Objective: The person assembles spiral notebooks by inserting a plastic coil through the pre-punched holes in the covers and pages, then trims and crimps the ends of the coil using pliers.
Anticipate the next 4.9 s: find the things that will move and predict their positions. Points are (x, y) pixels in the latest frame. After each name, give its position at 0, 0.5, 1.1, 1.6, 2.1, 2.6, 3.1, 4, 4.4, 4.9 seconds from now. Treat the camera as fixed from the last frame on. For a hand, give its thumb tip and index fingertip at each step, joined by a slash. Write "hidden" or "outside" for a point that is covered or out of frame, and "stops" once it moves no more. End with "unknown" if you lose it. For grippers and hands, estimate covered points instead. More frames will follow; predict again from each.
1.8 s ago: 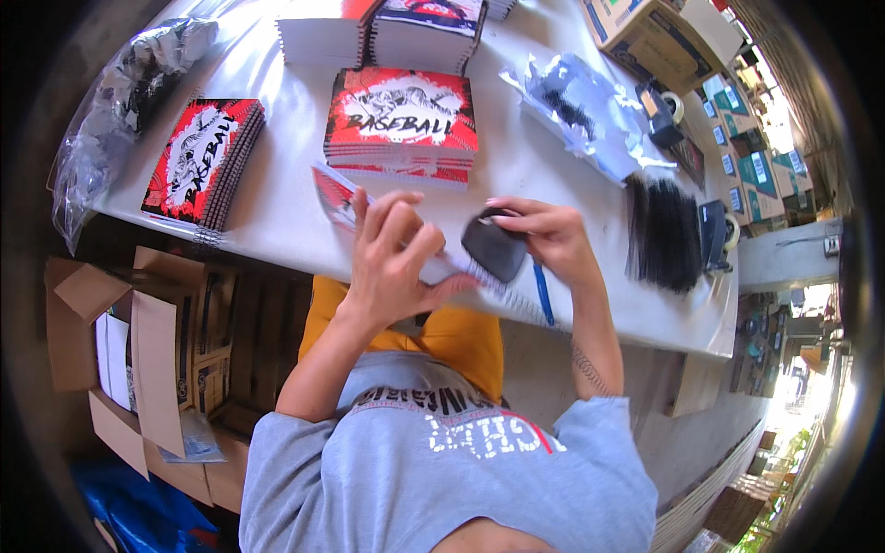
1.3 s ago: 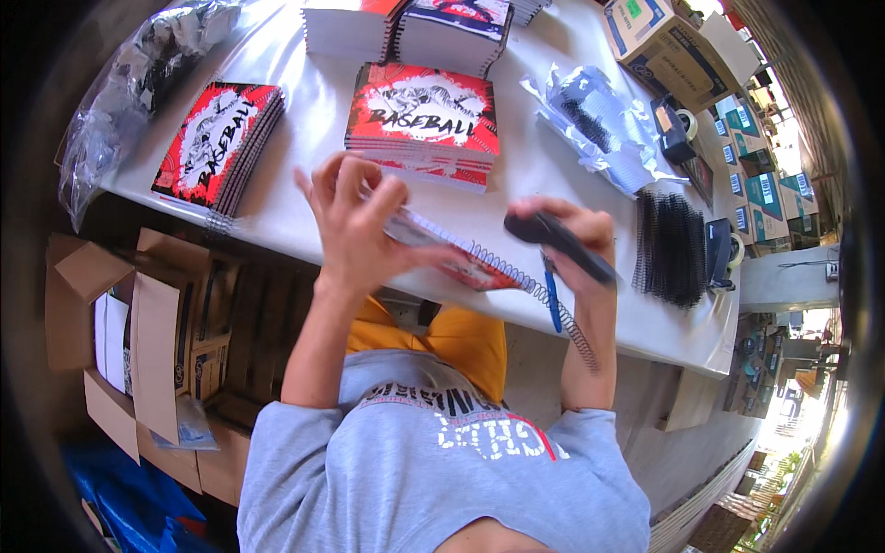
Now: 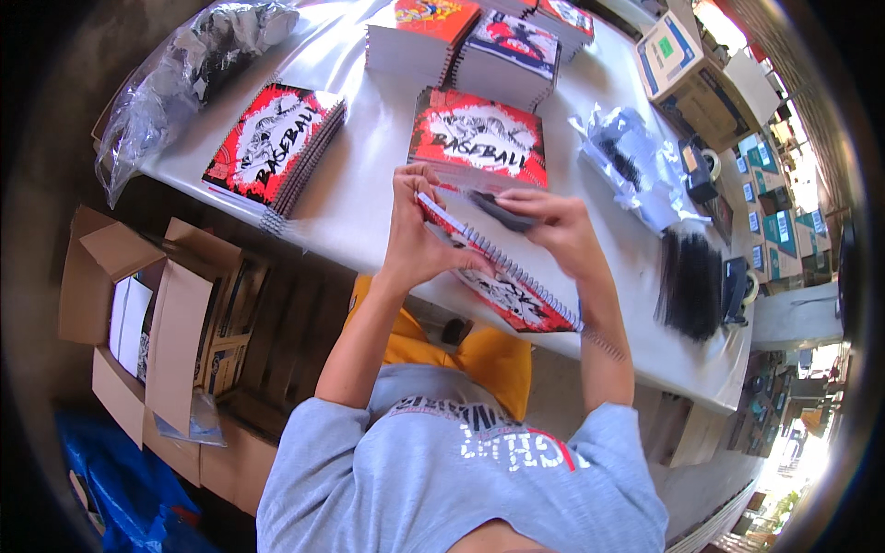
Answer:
red baseball notebook: (498, 276) (506, 292) (499, 213) (524, 216) (510, 205) (434, 223) (273, 130) stops
red baseball notebook: (478, 135) (478, 135) (478, 135) (478, 135) (478, 135) (478, 135) (478, 135) (486, 150) (522, 158) (508, 221)
stack of unbound baseball notebooks: (478, 148) (478, 148) (478, 148) (478, 148) (478, 148) (478, 148) (478, 148) (478, 148) (473, 139) (497, 158)
black rubber pad: (503, 210) (463, 256) (618, 233) stops
blue-handled pliers: hidden hidden (586, 302) (556, 280) (510, 297) (596, 306) stops
black spiral coil: (526, 279) (524, 290) (524, 198) (556, 199) (534, 190) (428, 168) (230, 105) (237, 120) (237, 120) hidden
left hand: (492, 268)/(430, 195) (490, 266)/(428, 191) (472, 215)/(462, 192) (486, 231)/(499, 201) (464, 231)/(475, 202) (304, 207)/(251, 178) (202, 166)/(194, 155) (479, 191)/(428, 187) (485, 145)/(423, 120) (496, 218)/(514, 208)
right hand: (525, 246)/(494, 216) (505, 228)/(469, 199) (588, 315)/(612, 291) (537, 311)/(549, 263) (525, 313)/(507, 275) (517, 229)/(540, 187) (300, 90)/(309, 69) (479, 124)/(506, 131) (543, 141)/(562, 143) (662, 256)/(679, 244)

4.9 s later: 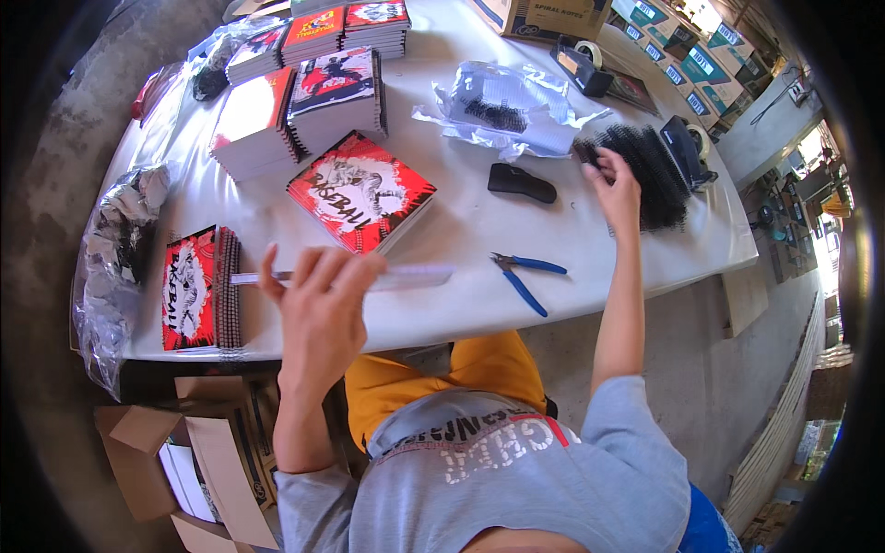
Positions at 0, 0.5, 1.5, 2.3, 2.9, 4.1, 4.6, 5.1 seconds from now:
red baseball notebook: (353, 276) (360, 304) (371, 311) (370, 302) (378, 314) (388, 320) (379, 316) (372, 320)
black rubber pad: (521, 182) (521, 182) (521, 182) (521, 182) (521, 182) (521, 182) (507, 188) (514, 277)
black spiral coil: hidden (629, 182) (487, 292) (475, 306) (492, 280) (511, 307) (519, 323) (510, 319)
left hand: (358, 271)/(364, 255) (399, 287)/(396, 259) (404, 298)/(356, 279) (412, 300)/(362, 298) (449, 308)/(449, 292) (459, 312)/(411, 282) (466, 315)/(413, 312) (458, 308)/(412, 304)
right hand: (579, 176)/(590, 152) (630, 164)/(626, 151) (451, 297)/(454, 270) (473, 292)/(456, 264) (490, 283)/(475, 269) (502, 303)/(482, 283) (522, 203)/(509, 188) (492, 281)/(475, 281)

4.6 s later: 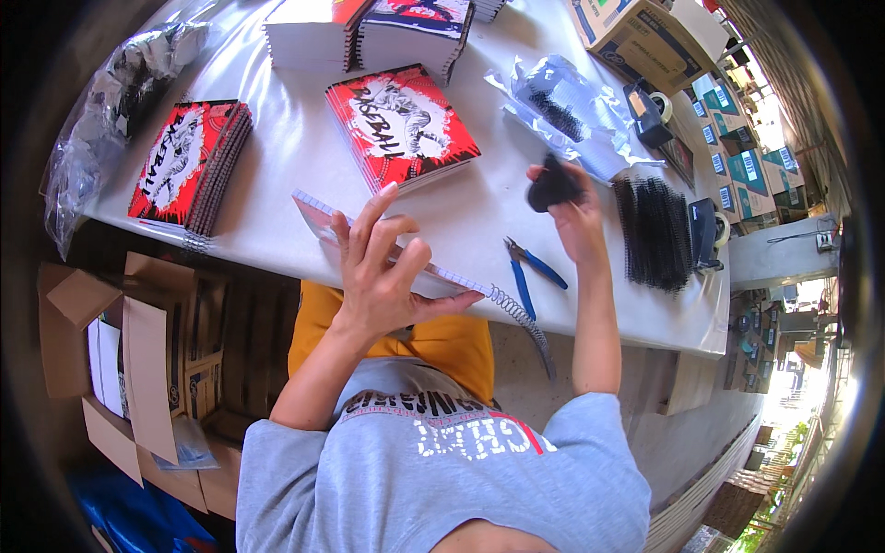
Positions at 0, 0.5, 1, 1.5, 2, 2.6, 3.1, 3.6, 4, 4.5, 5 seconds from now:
red baseball notebook: (387, 256) (379, 257) (361, 244) (397, 256) (404, 257) (414, 254) (441, 184) (440, 195) (401, 205) (234, 185) (23, 233)
black rubber pad: (553, 185) (544, 273) (500, 305) (402, 224) (383, 186) (514, 170) (545, 193) stops
blue-handled pliers: (527, 268) (527, 268) (527, 268) (527, 268) (527, 268) (527, 268) (540, 275) (470, 296) (509, 273) (551, 284) (551, 284)
black spiral coil: (526, 319) (518, 313) (489, 297) (439, 267) (413, 253) (414, 238) (461, 180) (460, 180) (395, 169) (167, 146) hidden
left hand: (473, 290)/(422, 265) (470, 280)/(425, 256) (462, 278)/(426, 211) (415, 255)/(359, 229) (408, 244)/(324, 183) (372, 219)/(338, 207) (422, 226)/(411, 194) (418, 228)/(420, 201) (355, 205)/(335, 182) (155, 237)/(143, 217) unknown
right hand: (560, 206)/(554, 186) (514, 267)/(500, 260) (480, 252)/(462, 236) (460, 243)/(435, 229) (429, 205)/(399, 187) (536, 193)/(523, 165) (528, 300)/(544, 264) (463, 327)/(466, 273) (504, 296)/(510, 263) (375, 145)/(389, 102) unknown

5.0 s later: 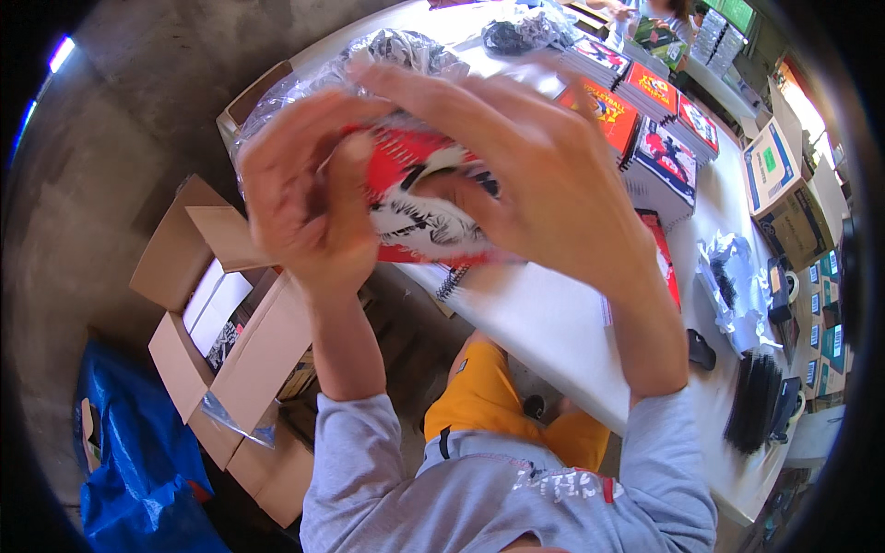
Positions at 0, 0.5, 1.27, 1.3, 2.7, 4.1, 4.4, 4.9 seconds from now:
red baseball notebook: (422, 200) (454, 200) stops
red baseball notebook: (660, 256) (660, 256) (662, 281) (663, 287) (622, 355) (627, 357) stops
black spiral coil: (422, 145) (484, 242) (519, 233) (519, 233) hidden hidden hidden hidden
black spiral coil: hidden hidden hidden hidden (658, 422) (695, 396) (691, 396) (685, 415)
left hand: (339, 133)/(287, 92) (398, 200)/(381, 189) (623, 290)/(606, 253) (628, 290)/(615, 260) (654, 386)/(669, 358) (654, 383)/(668, 371) (656, 393)/(669, 378) (660, 394)/(663, 374)
right hand: (458, 149)/(454, 30) (501, 191)/(531, 159) (685, 293)/(706, 278) (684, 303)/(706, 285) (652, 410)/(695, 369) (694, 401)/(698, 382) (684, 399)/(690, 385) (679, 415)/(688, 381)

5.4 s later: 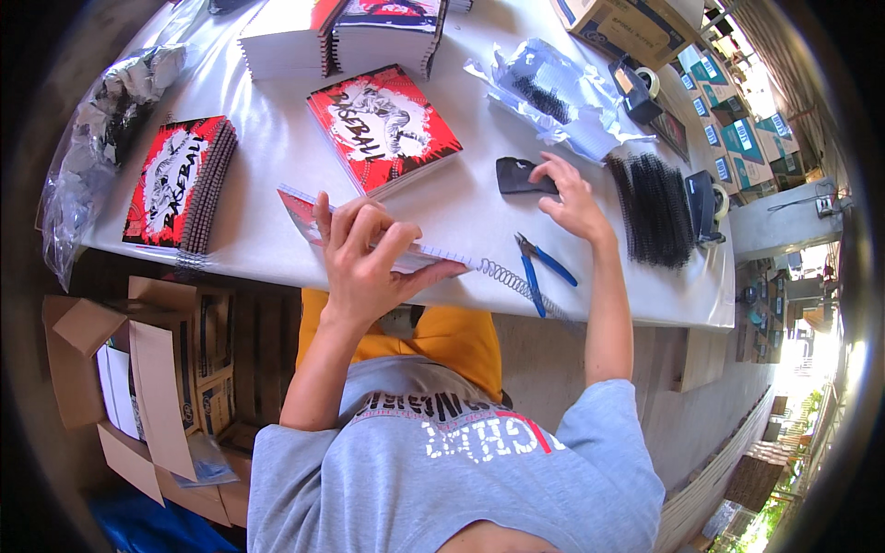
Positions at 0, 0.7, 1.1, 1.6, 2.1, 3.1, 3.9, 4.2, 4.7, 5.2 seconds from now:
red baseball notebook: (373, 242) (374, 244) (361, 249) (365, 246) (411, 256) (442, 276) (417, 182) (414, 183) (391, 186) (308, 201)
black rubber pad: (526, 177) (486, 239) (453, 250) (410, 214) (441, 196) (392, 255) (522, 183) stops
blue-handled pliers: (535, 264) (535, 264) (535, 264) (535, 264) (535, 264) hidden (543, 253) (454, 251) (462, 254) (535, 272)
black spiral coil: (526, 290) (526, 279) (522, 296) (473, 267) (436, 254) (455, 269) (431, 159) (432, 149) (389, 159) (274, 145)
left hand: (456, 263)/(410, 244) (453, 263)/(405, 249) (451, 260)/(406, 207) (412, 255)/(342, 234) (420, 252)/(347, 204) (417, 257)/(339, 204) (403, 205)/(384, 173) (398, 212)/(385, 171) (350, 198)/(318, 169) (184, 236)/(176, 204)
right hand: (544, 199)/(532, 181) (510, 259)/(488, 246) (478, 254)/(448, 244) (459, 236)/(417, 229) (457, 223)/(420, 205) (415, 229)/(360, 210) (523, 281)/(553, 243) (448, 287)/(456, 228) (463, 276)/(465, 228) (401, 187)/(426, 131)

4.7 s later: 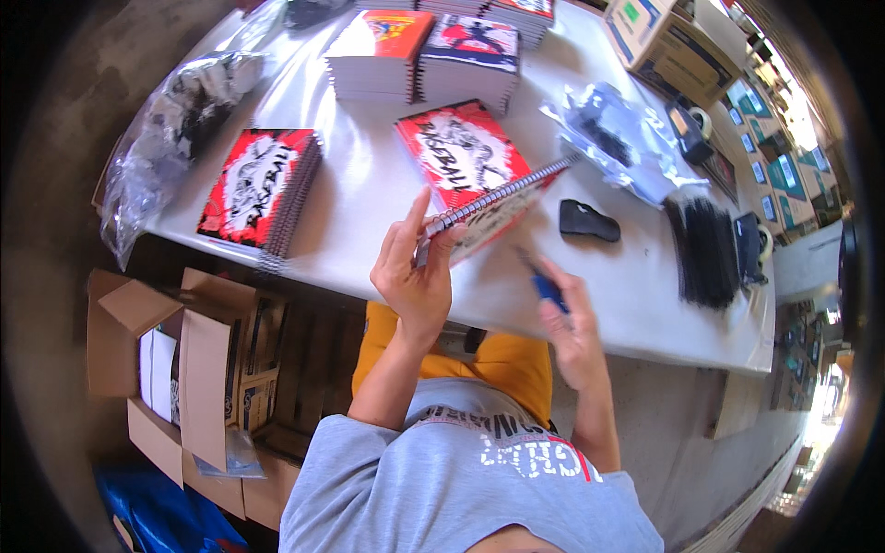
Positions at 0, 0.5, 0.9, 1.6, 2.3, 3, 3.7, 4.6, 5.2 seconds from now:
red baseball notebook: (491, 217) (410, 221) (234, 167) (256, 180) stops
red baseball notebook: (462, 152) (462, 152) (462, 152) (485, 159) (499, 257) (473, 253) (460, 257) (461, 261) (458, 273)
blue-handled pliers: (546, 285) (601, 308) stops
black spiral coil: (498, 194) (390, 165) (184, 149) (203, 178) hidden hidden hidden hidden hidden
black spiral coil: hidden hidden hidden hidden hidden (703, 254) (582, 268) (570, 288) (587, 340)
left hand: (449, 223)/(424, 193) (283, 236)/(276, 204) (180, 223)/(172, 211) (177, 258)/(163, 249) (446, 227)/(473, 217) (511, 257)/(500, 233) (534, 280)/(489, 257) (539, 287)/(503, 260) (527, 303)/(482, 283)
right hand: (543, 305)/(545, 261) (492, 217)/(515, 167) (286, 121)/(296, 90) (516, 146)/(538, 140) (683, 222)/(697, 215) (709, 236)/(709, 207) (584, 272)/(574, 254) (568, 302)/(555, 276) (610, 237)/(603, 221)

